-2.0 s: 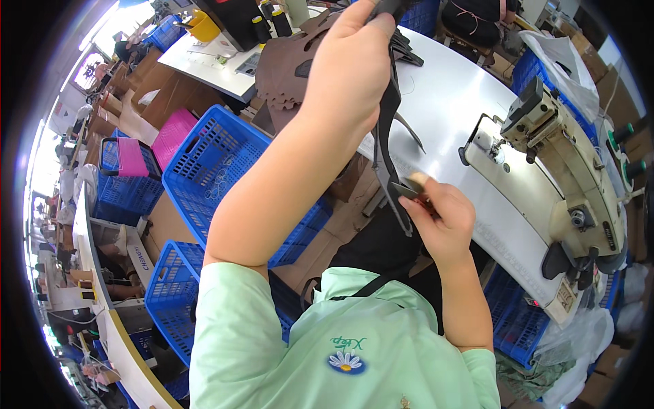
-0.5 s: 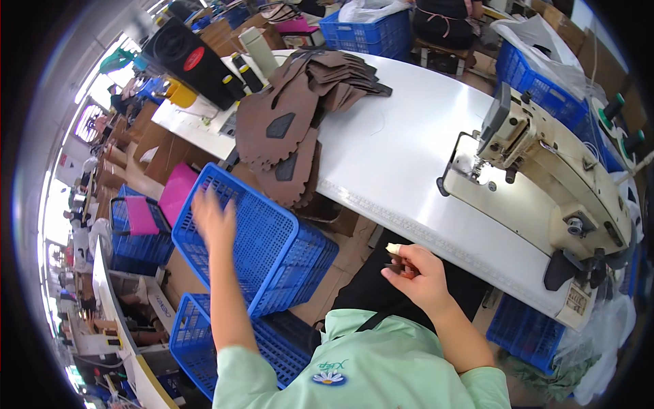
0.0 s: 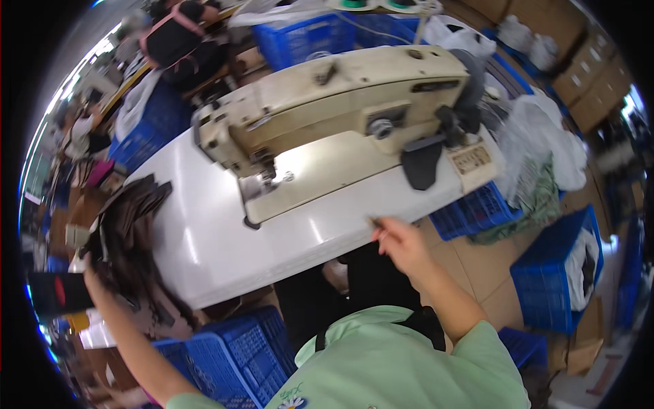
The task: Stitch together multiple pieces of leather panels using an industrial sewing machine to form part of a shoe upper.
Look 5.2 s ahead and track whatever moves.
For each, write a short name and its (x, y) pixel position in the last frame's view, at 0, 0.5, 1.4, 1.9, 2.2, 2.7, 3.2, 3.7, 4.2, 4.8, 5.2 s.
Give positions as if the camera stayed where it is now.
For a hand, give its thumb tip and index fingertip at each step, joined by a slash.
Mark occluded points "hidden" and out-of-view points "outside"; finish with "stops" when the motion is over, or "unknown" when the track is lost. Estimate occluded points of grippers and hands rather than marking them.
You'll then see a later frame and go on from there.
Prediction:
brown leather shoe upper panel: (114, 240) (177, 221) (223, 236) (240, 250) (243, 259) (225, 264) (286, 244) (298, 233) stops
dark grey leather patch: (421, 166) (421, 166) (442, 171) (295, 286) (281, 304) (270, 310) (312, 228) (271, 224) (284, 201) (281, 195) (280, 195)
orange thread snips: (380, 225) (496, 167) stops
left hand: (117, 241)/(119, 234) (198, 275)/(163, 271) (275, 300)/(235, 285) (276, 299)/(286, 284) (273, 305)/(277, 290) (259, 312)/(267, 302) (307, 236)/(319, 225) (273, 230)/(269, 222) (284, 214)/(290, 196) stops
right hand: (389, 235)/(383, 219) (473, 179)/(475, 166) (432, 196)/(454, 178) (325, 315)/(309, 301) (324, 295)/(317, 268) (319, 299)/(311, 277) (347, 198)/(346, 178) (332, 217)/(329, 189) (324, 219)/(323, 192) stops

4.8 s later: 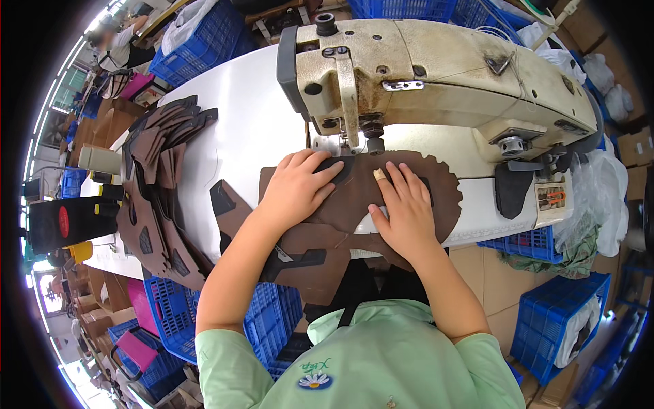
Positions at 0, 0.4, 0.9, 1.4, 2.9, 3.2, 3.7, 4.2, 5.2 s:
brown leather shoe upper panel: (339, 220) (339, 220) (334, 214) (336, 218) (337, 209) (339, 209) (336, 210) (340, 206) (352, 204)
dark grey leather patch: (333, 170) (331, 169) (328, 160) (326, 158) (324, 157) (325, 156) (326, 157) (320, 155) (318, 151)
left hand: (330, 186)/(339, 165) (331, 188)/(340, 166) (325, 178)/(333, 158) (326, 176)/(334, 155) (323, 175)/(333, 156) (324, 174)/(334, 155) (312, 193)/(328, 161) (311, 191)/(331, 164) (333, 178)/(337, 162)
right hand: (375, 207)/(382, 174) (374, 208)/(377, 176) (360, 192)/(362, 162) stops

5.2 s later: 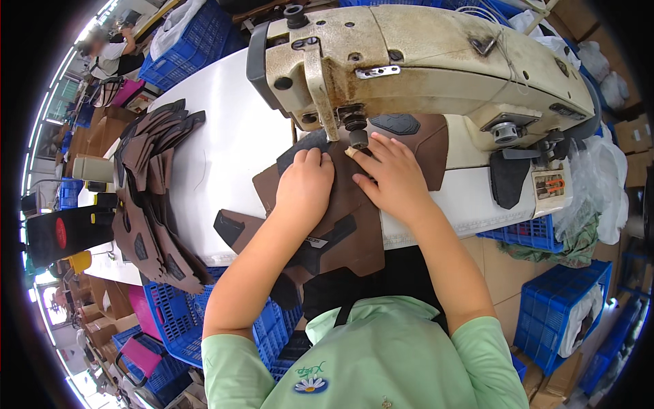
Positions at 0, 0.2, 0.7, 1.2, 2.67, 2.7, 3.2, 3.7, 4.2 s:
brown leather shoe upper panel: (342, 199) (343, 196) (337, 200) (349, 192) (351, 178) (351, 178) (350, 176) (347, 172) (342, 169)
dark grey leather patch: (305, 147) (307, 145) (308, 146) (310, 143) (312, 147) (312, 147) (312, 148) (308, 140) (307, 132)
left hand: (321, 174)/(325, 157) (315, 178)/(323, 157) (320, 182)/(326, 165) (333, 170)/(333, 158) (337, 180)/(333, 166) (336, 183)/(331, 167) (336, 189)/(330, 166) (331, 177)/(328, 154) (325, 170)/(325, 148)
right hand: (359, 176)/(355, 151) (361, 174)/(355, 150) (350, 191)/(347, 171) (365, 172)/(356, 157) (370, 205)/(371, 185) (370, 205)/(370, 185) (369, 203)/(370, 184) (364, 193)/(366, 175) (354, 190)/(357, 173)

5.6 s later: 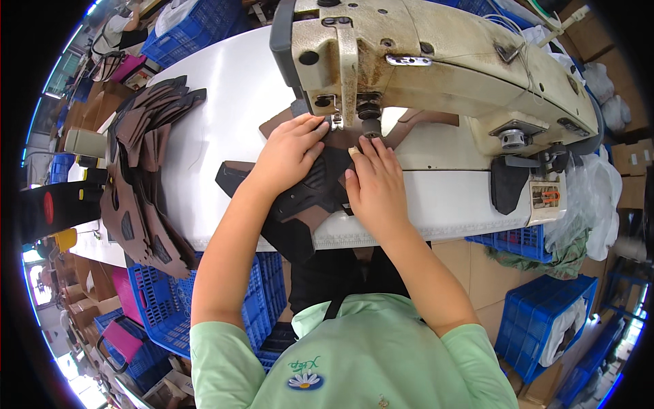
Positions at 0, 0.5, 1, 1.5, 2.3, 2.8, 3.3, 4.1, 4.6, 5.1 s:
brown leather shoe upper panel: (337, 151) (339, 150) (347, 156) (342, 153) (336, 158) (335, 151) (336, 149) (337, 147) (341, 150) (352, 151)
dark grey leather patch: (305, 110) (305, 111) (299, 120) (306, 117) (305, 117) (303, 110) (303, 107) (304, 104) (299, 103) (311, 126)
left hand: (320, 145)/(325, 126) (322, 147)/(327, 127) (329, 159)/(324, 138) (320, 163)/(321, 145) (322, 159)/(329, 143) (324, 149)/(329, 133) (325, 145)/(329, 129) (319, 139)/(325, 126) (316, 138)/(318, 124) (313, 130)/(317, 123)
right hand: (351, 172)/(357, 150) (356, 171)/(361, 149) (378, 154)/(371, 138) (338, 190)/(346, 164) (344, 188)/(350, 162) (346, 179)/(350, 153) (349, 174)/(351, 149) (350, 173)/(353, 146) (372, 164)/(363, 144) (297, 172)/(294, 155)

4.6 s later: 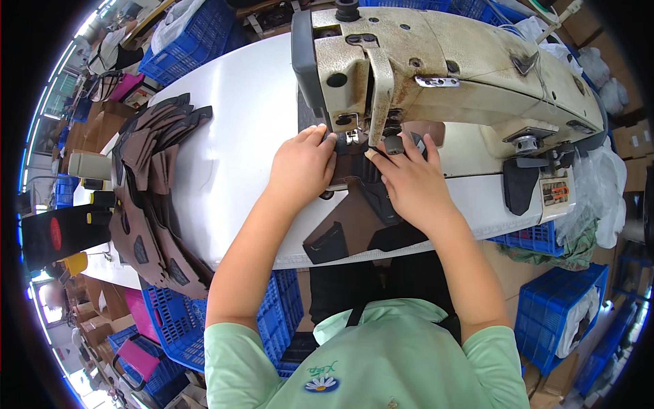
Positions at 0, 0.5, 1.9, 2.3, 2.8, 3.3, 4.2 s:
brown leather shoe upper panel: (356, 164) (367, 164) (357, 155) (354, 157) (356, 157) stops
dark grey leather patch: (310, 118) (323, 141) (297, 131) (290, 137) (309, 138) (291, 139) (338, 143)
left hand: (330, 153)/(331, 139) (326, 145)/(329, 136) (340, 160)/(336, 140) (339, 162)/(333, 144) (342, 162)/(333, 143) (344, 155)/(337, 132) (345, 149)/(332, 131)
right hand: (388, 176)/(378, 157) (313, 188)/(308, 171) (348, 192)/(350, 180) (366, 193)/(362, 180) (377, 191)/(367, 180) (361, 185)/(355, 167) (371, 197)/(359, 170)

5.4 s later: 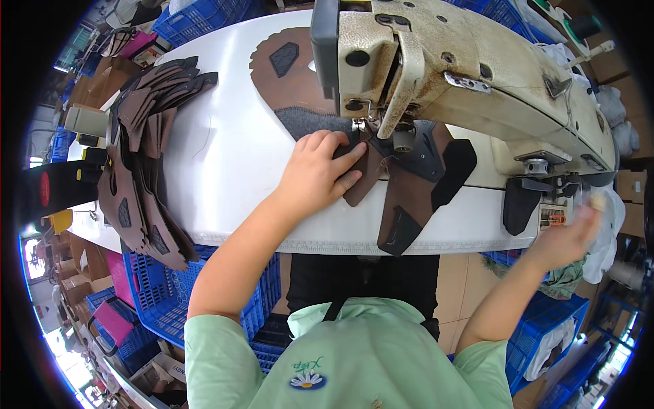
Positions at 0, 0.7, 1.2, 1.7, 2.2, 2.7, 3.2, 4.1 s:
dark grey leather patch: (315, 123) (318, 121) (313, 120) (315, 119) (338, 126) (339, 132) (342, 133) (344, 137)
left hand: (357, 173)/(366, 148) (361, 174)/(369, 148) (355, 173)/(364, 149) (340, 156)/(345, 147) (344, 140)/(340, 118) (338, 145)/(337, 120) (337, 139)/(337, 115) (338, 138)/(343, 110)
right hand: (583, 214)/(583, 200) (625, 150)/(619, 155) (386, 213)/(382, 196) (369, 172)/(370, 160) (366, 177)/(360, 153) (361, 187)/(355, 160) (363, 185)/(355, 158) (377, 190)/(362, 165)

